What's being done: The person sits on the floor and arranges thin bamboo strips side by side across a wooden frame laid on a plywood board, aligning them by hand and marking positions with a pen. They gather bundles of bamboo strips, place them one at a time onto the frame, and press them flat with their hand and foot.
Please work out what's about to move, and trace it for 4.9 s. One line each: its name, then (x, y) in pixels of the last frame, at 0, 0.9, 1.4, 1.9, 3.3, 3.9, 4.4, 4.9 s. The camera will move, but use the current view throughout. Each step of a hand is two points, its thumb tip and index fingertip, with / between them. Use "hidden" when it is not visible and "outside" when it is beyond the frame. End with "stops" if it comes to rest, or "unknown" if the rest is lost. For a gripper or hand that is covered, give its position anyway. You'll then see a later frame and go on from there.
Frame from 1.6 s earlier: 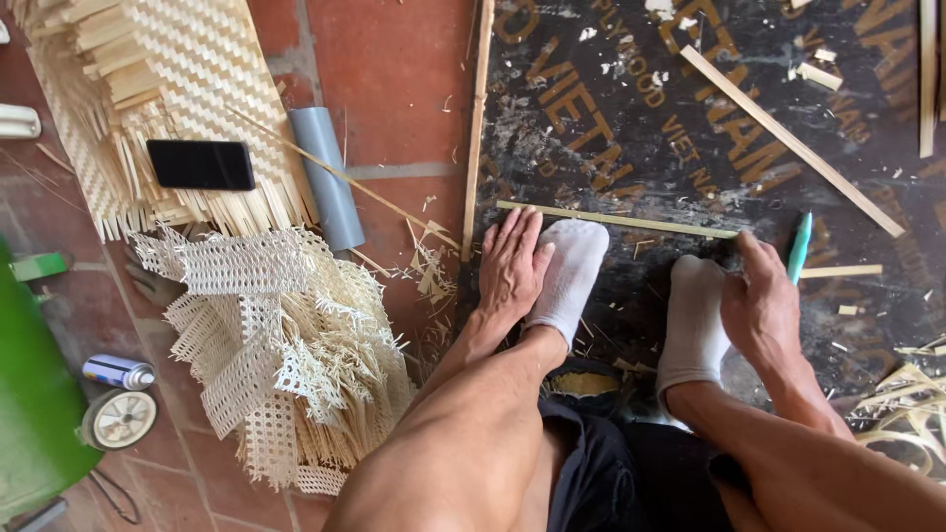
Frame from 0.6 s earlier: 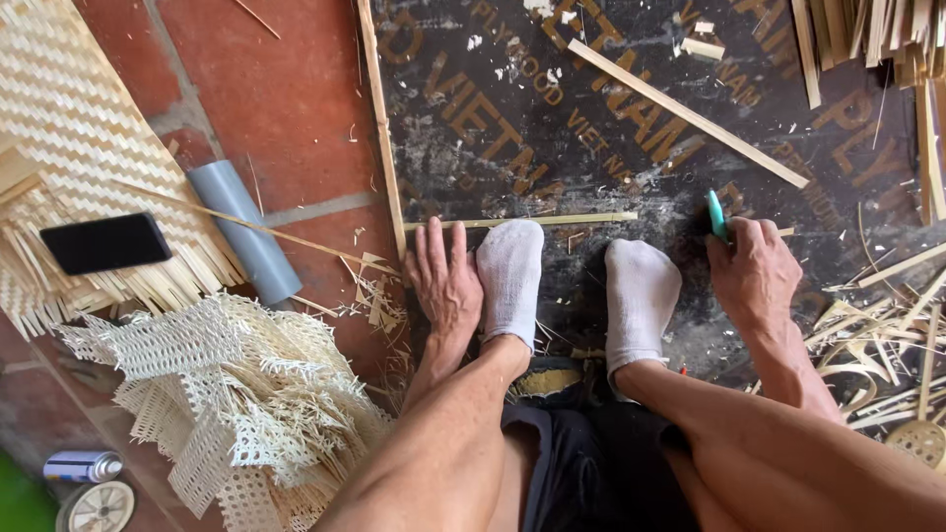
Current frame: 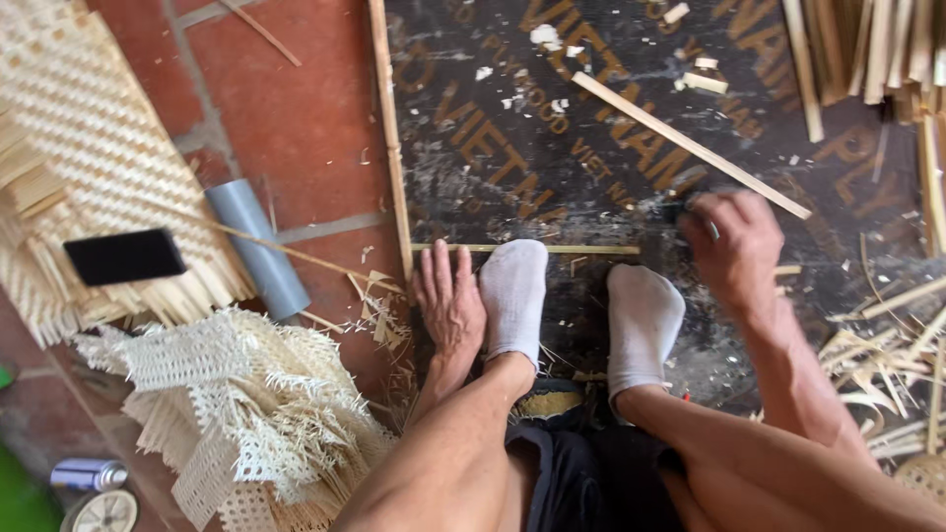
turquoise pen: (709, 228) (723, 266) stops
long bamboo strip: (692, 145) outside outside stops
thin bamboo strip: hidden hidden outside outside (524, 240) stops
thin bamboo strip: hidden hidden hidden hidden hidden hidden (575, 206) (526, 220)
left hand: (472, 278)/(462, 249) (459, 280)/(451, 245) (457, 274)/(454, 245) (462, 273)/(464, 243) (470, 270)/(463, 240) (467, 271)/(456, 238) (475, 261)/(465, 233) (477, 262)/(451, 229)
right hand: (682, 215)/(694, 204) outside (800, 121)/(805, 99) (786, 99)/(794, 101) (601, 256)/(597, 239) (743, 130)/(753, 129) (672, 220)/(660, 209) (620, 217)/(619, 212)

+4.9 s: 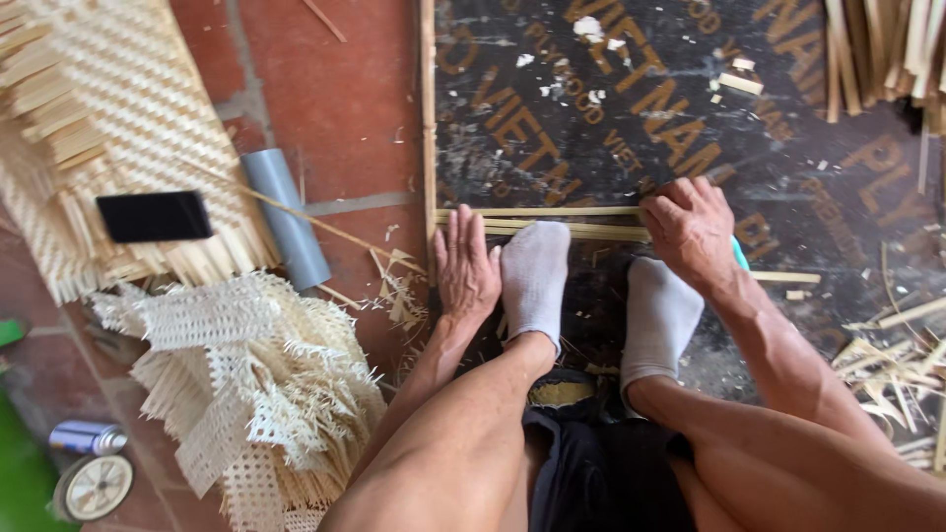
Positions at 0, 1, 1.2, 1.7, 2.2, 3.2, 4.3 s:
thin bamboo strip: hidden outside (752, 26) (543, 208) (552, 209) stops
thin bamboo strip: hidden hidden hidden hidden hidden (732, 23) (552, 200)
right hand: (645, 213)/(644, 207) (838, 74)/(842, 67) (805, 110)/(792, 115) (623, 209)/(618, 203) (635, 221)/(636, 215) (771, 106)/(767, 106) (639, 203)/(645, 198)

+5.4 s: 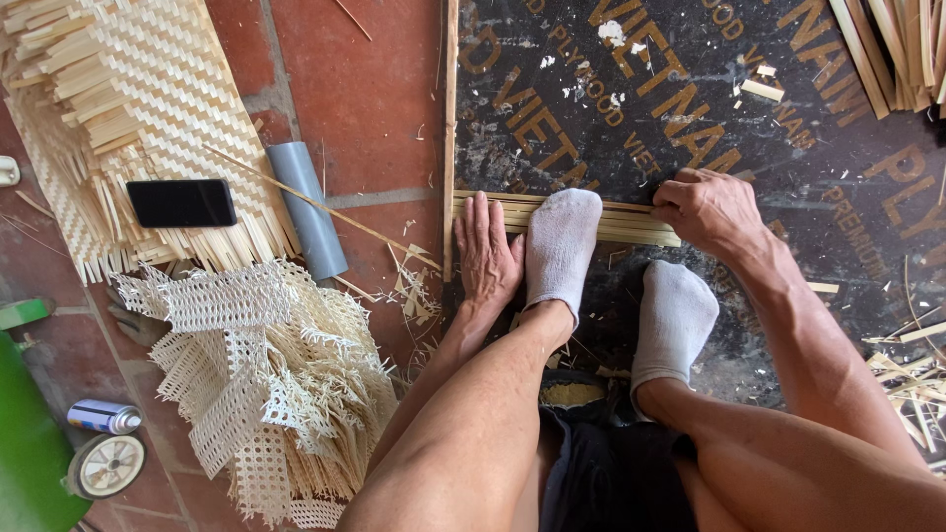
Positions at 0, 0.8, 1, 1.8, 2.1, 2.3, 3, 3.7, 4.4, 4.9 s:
thin bamboo strip: hidden hidden hidden (732, 56) (712, 76) (777, 62) (606, 183) (567, 187) (565, 196) (568, 196)
left hand: (522, 240)/(492, 201) (515, 237)/(485, 202) (514, 240)/(485, 203) (522, 238)/(511, 204) (520, 236)/(526, 204) (522, 234)/(536, 204) (543, 193)/(546, 181) (556, 212)/(529, 178) (537, 224)/(519, 191) (534, 231)/(518, 197)
right hand: (654, 210)/(661, 203) (781, 145)/(768, 154) (880, 86)/(904, 59) (825, 129)/(816, 136) (794, 161)/(800, 150) (871, 155)/(864, 149) (711, 199)/(713, 193) (655, 190)/(659, 185) (649, 204)/(654, 198) (682, 107)/(693, 94)

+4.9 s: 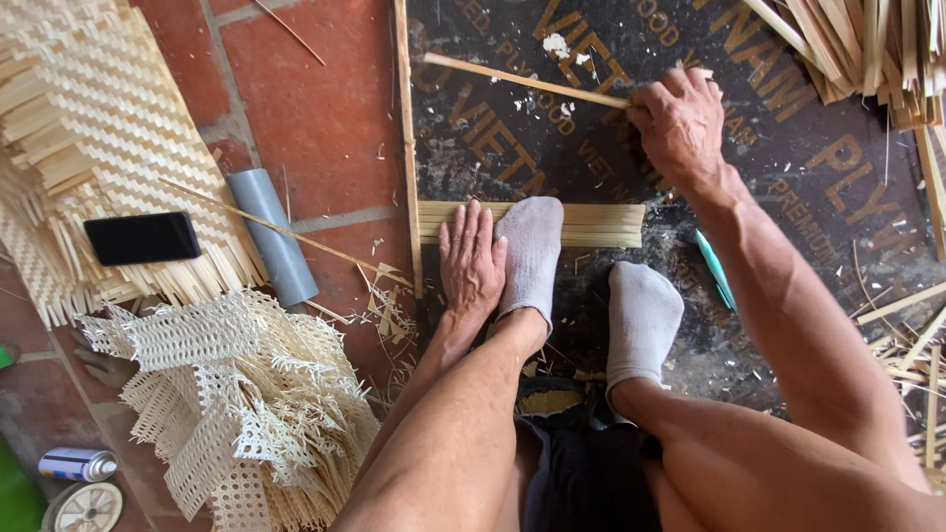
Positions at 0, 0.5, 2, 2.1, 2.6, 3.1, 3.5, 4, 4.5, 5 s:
thin bamboo strip: (544, 86) (542, 102) (532, 199) (532, 199) (532, 199) (532, 199) hidden hidden hidden hidden
thin bamboo strip: hidden hidden hidden hidden (725, 30) (574, 147) (527, 191) stops
thin bamboo strip: hidden hidden hidden hidden hidden (757, 37) (757, 37) (757, 37) (765, 19) (547, 179)
left hand: (502, 241)/(484, 208) (507, 239)/(489, 210) (492, 236)/(472, 204) (491, 235)/(472, 204) (476, 229)/(477, 197) (486, 227)/(482, 195) stops
right hand: (633, 112)/(642, 100) (652, 134)/(658, 126) (763, 85)/(795, 47) (791, 58)/(808, 59) (772, 103)/(794, 102) (667, 179)/(653, 172) (576, 191)/(551, 185) (606, 192)/(610, 187) (788, 36)/(776, 46) (628, 177)/(627, 167)

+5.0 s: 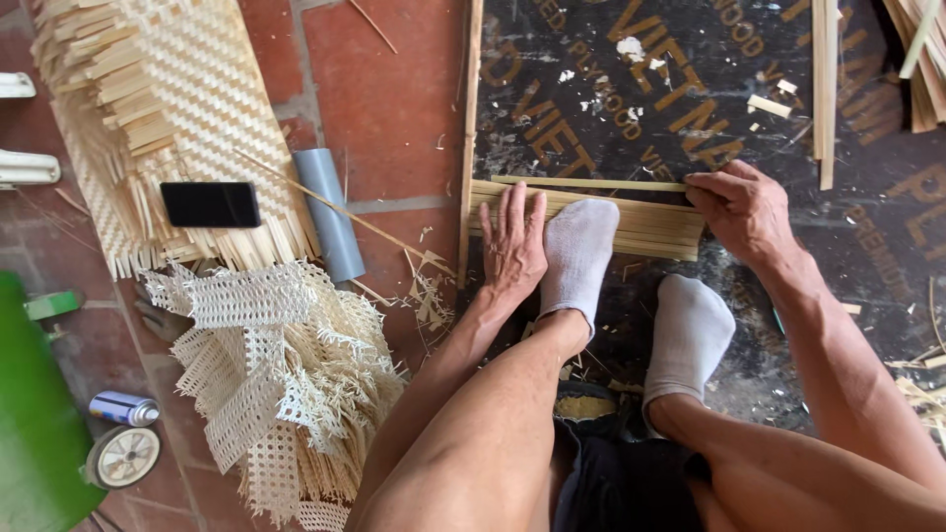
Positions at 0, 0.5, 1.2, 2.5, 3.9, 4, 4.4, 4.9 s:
thin bamboo strip: (819, 66) (819, 66) (819, 66) (819, 66) (819, 66) (819, 66) (819, 66) (814, 18)
left hand: (535, 227)/(538, 192) (530, 226)/(532, 191) (526, 226)/(530, 189) (527, 223)/(531, 193) (532, 220)/(517, 181) (531, 216)/(517, 178) (530, 217)/(516, 179) (538, 217)/(524, 181)
right hand: (688, 189)/(688, 179) (751, 210)/(742, 192) (711, 250)/(719, 199) (675, 243)/(686, 201) (653, 247)/(671, 196) (653, 245)/(668, 196) (654, 242)/(667, 196) (819, 123)/(839, 127)

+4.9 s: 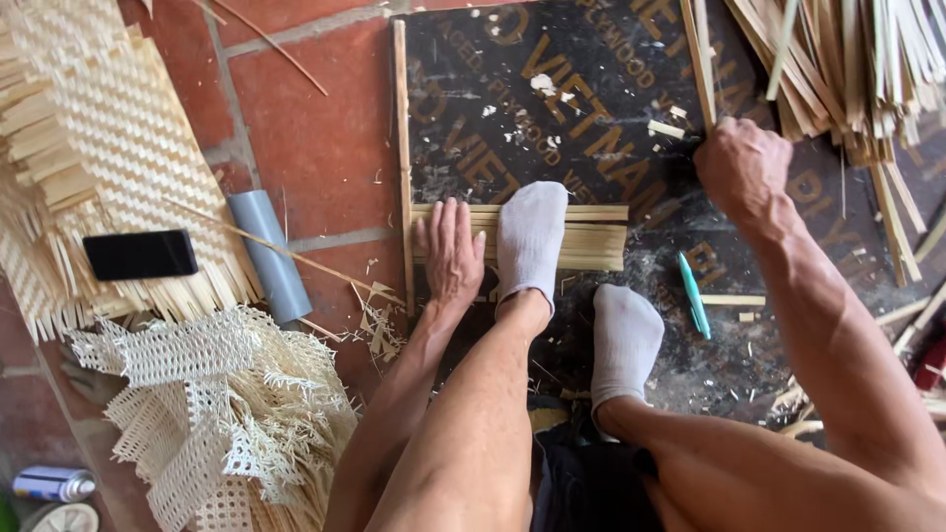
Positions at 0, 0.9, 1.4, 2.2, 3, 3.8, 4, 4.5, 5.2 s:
thin bamboo strip: (695, 52) (537, 173) (521, 197) (520, 202) (520, 202) hidden hidden hidden hidden
thin bamboo strip: (707, 59) (707, 59) (707, 59) (724, 84) (517, 180) (519, 186) (518, 197) stops
pale green bamboo strip: (783, 44) (783, 44) (783, 44) (783, 44) (783, 44) (783, 44) (783, 44) (783, 31) (550, 177)
left hand: (481, 239)/(464, 206) (490, 233)/(467, 201) (482, 231)/(458, 201) (490, 231)/(473, 197) (494, 229)/(478, 194) (494, 224)/(461, 187) (490, 224)/(457, 189) (488, 224)/(456, 190) (493, 215)/(469, 180)
right hand: (715, 139)/(731, 141) (629, 169)/(620, 159) (616, 195)/(617, 187) (734, 167)/(752, 175) (602, 173)/(594, 165) (609, 175)/(609, 174) (610, 196)/(609, 193) (746, 78)/(776, 83) (646, 164)/(637, 161)

